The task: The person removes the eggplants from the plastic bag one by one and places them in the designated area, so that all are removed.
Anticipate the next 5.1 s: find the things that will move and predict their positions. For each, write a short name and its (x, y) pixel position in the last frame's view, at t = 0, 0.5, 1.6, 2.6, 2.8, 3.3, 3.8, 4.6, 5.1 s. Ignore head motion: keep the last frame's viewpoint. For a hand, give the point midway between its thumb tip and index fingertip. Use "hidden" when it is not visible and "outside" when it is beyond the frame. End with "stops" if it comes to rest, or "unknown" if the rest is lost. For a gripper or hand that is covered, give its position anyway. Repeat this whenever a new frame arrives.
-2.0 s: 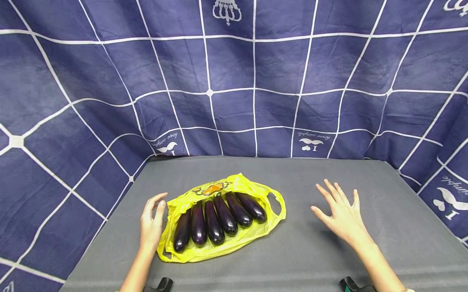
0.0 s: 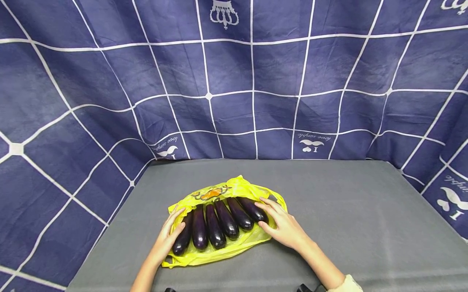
dark purple eggplant: (253, 209) (252, 210) (255, 214) (258, 214) (260, 214) (264, 214) (272, 210) (287, 197) (285, 200)
right hand: (255, 216) (251, 223) (255, 224) (258, 223) (260, 222) (266, 221) (275, 218) (289, 205) (286, 210)

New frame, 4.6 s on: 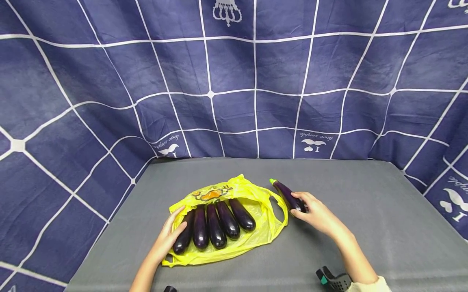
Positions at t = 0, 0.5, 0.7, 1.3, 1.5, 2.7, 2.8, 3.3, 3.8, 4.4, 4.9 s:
right hand: (290, 205) (287, 209) (286, 208) (286, 207) (285, 206) (261, 214) (260, 214) (254, 211) (246, 211) (239, 212) (237, 217)

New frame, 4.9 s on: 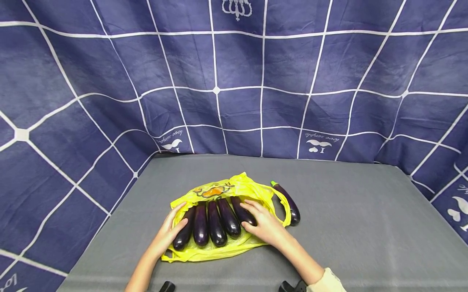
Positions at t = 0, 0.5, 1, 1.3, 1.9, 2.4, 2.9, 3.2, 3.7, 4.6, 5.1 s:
dark purple eggplant: (244, 213) (242, 213) (242, 214) (243, 214) (248, 213) (257, 218) (274, 203) (284, 198) (299, 193) (300, 197) (301, 198)
right hand: (239, 216) (236, 222) (238, 223) (240, 226) (245, 225) (257, 232) (276, 216) (286, 208) (300, 201) (301, 207) (299, 206)

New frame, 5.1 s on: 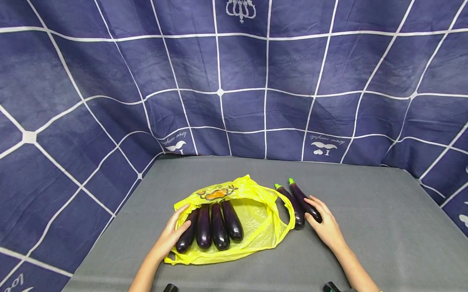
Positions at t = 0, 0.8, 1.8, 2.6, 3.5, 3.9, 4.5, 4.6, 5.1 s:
right hand: (304, 209) (303, 206) (285, 212) (280, 215) (254, 222) (245, 226) (230, 229) (229, 231) (227, 235)

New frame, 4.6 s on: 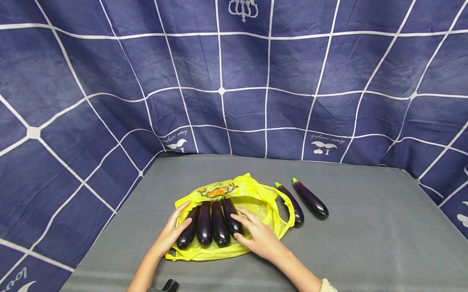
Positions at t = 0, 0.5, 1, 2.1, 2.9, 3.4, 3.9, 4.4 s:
dark purple eggplant: (232, 219) (233, 219) (234, 219) (246, 219) (276, 196) (301, 189) (323, 188) (327, 196)
right hand: (229, 228) (227, 232) (231, 231) (251, 230) (290, 210) (311, 199) (331, 195) (335, 201)

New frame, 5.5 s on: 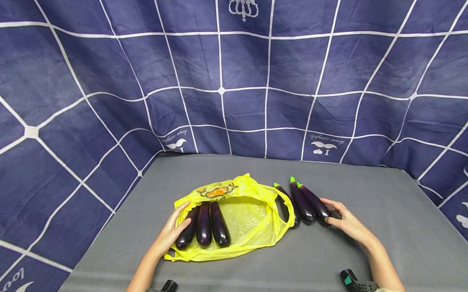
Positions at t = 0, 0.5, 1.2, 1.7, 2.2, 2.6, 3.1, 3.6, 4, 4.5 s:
right hand: (323, 211) (322, 210) (302, 201) (280, 214) (254, 232) (232, 241) (213, 244) (208, 238) (212, 237) (221, 239)

